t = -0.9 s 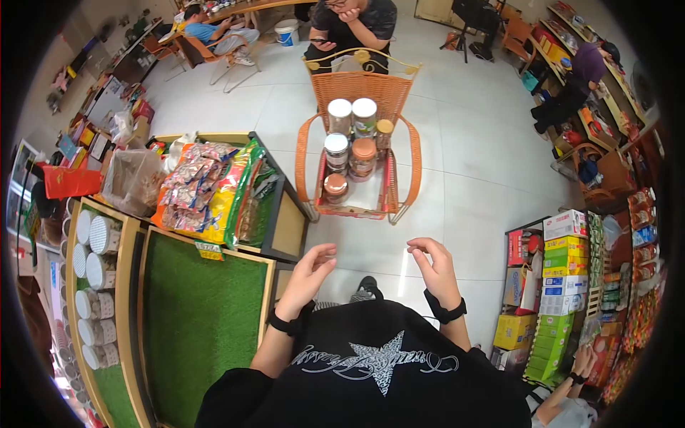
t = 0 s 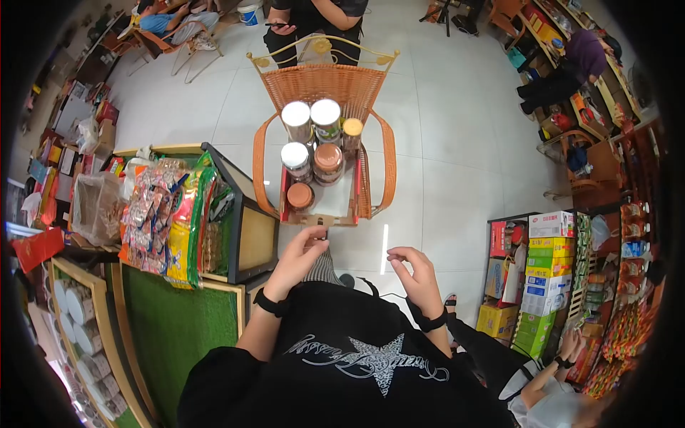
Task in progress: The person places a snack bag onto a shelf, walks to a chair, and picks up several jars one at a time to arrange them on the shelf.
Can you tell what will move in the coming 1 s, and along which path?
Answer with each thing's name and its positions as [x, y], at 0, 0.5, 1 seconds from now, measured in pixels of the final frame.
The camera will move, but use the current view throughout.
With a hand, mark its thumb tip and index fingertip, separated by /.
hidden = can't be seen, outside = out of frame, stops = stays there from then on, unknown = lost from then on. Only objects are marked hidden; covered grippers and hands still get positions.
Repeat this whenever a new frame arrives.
left hand: [324, 243]/[326, 230] [318, 135]/[316, 131] [330, 138]/[318, 126]
right hand: [393, 262]/[392, 253] [341, 143]/[349, 135] [337, 125]/[345, 119]

